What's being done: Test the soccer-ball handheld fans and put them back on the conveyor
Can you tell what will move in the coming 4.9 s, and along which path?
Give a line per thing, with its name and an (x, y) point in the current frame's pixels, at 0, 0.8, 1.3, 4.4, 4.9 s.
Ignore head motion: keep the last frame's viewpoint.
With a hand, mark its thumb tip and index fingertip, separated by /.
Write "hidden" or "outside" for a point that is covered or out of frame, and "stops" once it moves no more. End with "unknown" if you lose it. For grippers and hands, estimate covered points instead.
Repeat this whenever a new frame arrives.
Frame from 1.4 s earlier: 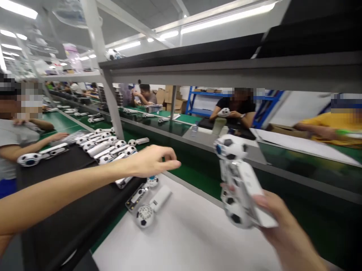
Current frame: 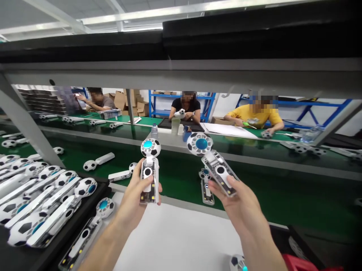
soccer-ball handheld fan: (150, 171) (171, 187) (180, 190) (152, 175) (152, 175)
soccer-ball handheld fan: (214, 164) (206, 183) (213, 180) (212, 189) (212, 189)
soccer-ball handheld fan: (123, 173) (123, 173) (123, 173) (176, 182) (128, 168)
left hand: (155, 175)/(151, 160) (172, 196)/(175, 179) (184, 206)/(178, 178) (176, 189)/(174, 185) (134, 160)/(139, 164)
right hand: (223, 174)/(217, 172) (204, 191)/(196, 181) (204, 193)/(205, 176) (221, 171)/(226, 165) unknown

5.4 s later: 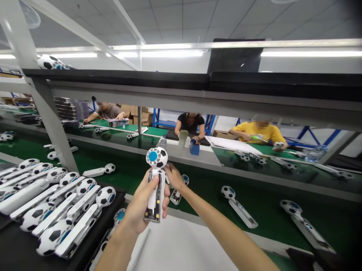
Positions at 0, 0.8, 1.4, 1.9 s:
soccer-ball handheld fan: (156, 184) (187, 208) (193, 206) (193, 207)
left hand: (158, 176)/(161, 179) (190, 211)/(199, 196) (210, 227)/(196, 193) (212, 233)/(199, 198)
right hand: (161, 169)/(162, 166) (248, 222)/(236, 202) (231, 228)/(226, 193) (231, 231)/(225, 193)

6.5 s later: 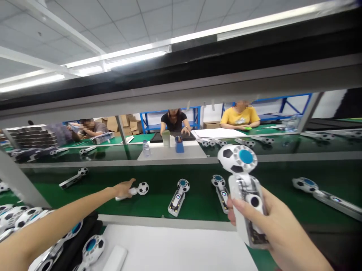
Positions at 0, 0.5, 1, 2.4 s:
soccer-ball handheld fan: (244, 196) (249, 194) (238, 195) (187, 208)
soccer-ball handheld fan: (133, 191) (152, 200) (169, 197) (130, 212)
left hand: (133, 194)/(136, 188) (148, 209)/(146, 209) (167, 202)/(174, 200) (138, 233)/(139, 202)
right hand: (228, 192)/(233, 196) (253, 202)/(236, 184) (249, 228)/(224, 186) (193, 201)/(178, 196)

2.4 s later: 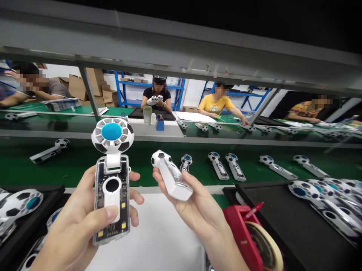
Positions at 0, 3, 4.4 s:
soccer-ball handheld fan: (111, 181) outside hidden

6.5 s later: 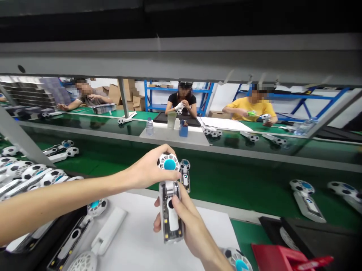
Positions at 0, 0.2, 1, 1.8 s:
soccer-ball handheld fan: (170, 197) (172, 195) (208, 207) (208, 191)
left hand: (182, 175)/(175, 160) (184, 174)/(177, 159) (230, 170)/(211, 150) (214, 195)/(209, 184)
right hand: (173, 192)/(166, 182) (176, 193)/(166, 182) (209, 197)/(193, 184) (220, 197)/(211, 172)

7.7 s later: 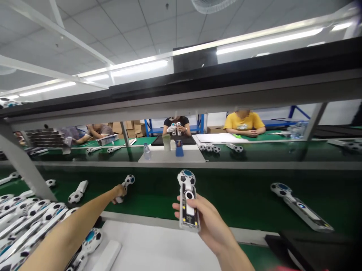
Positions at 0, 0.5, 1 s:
soccer-ball handheld fan: (188, 200) (191, 200) (182, 204)
soccer-ball handheld fan: (124, 188) (145, 187) (135, 203)
left hand: (137, 188)/(136, 186) (141, 190)/(150, 190) (136, 216)/(142, 193)
right hand: (185, 197)/(183, 193) (194, 196)/(187, 189) (177, 209)/(177, 187)

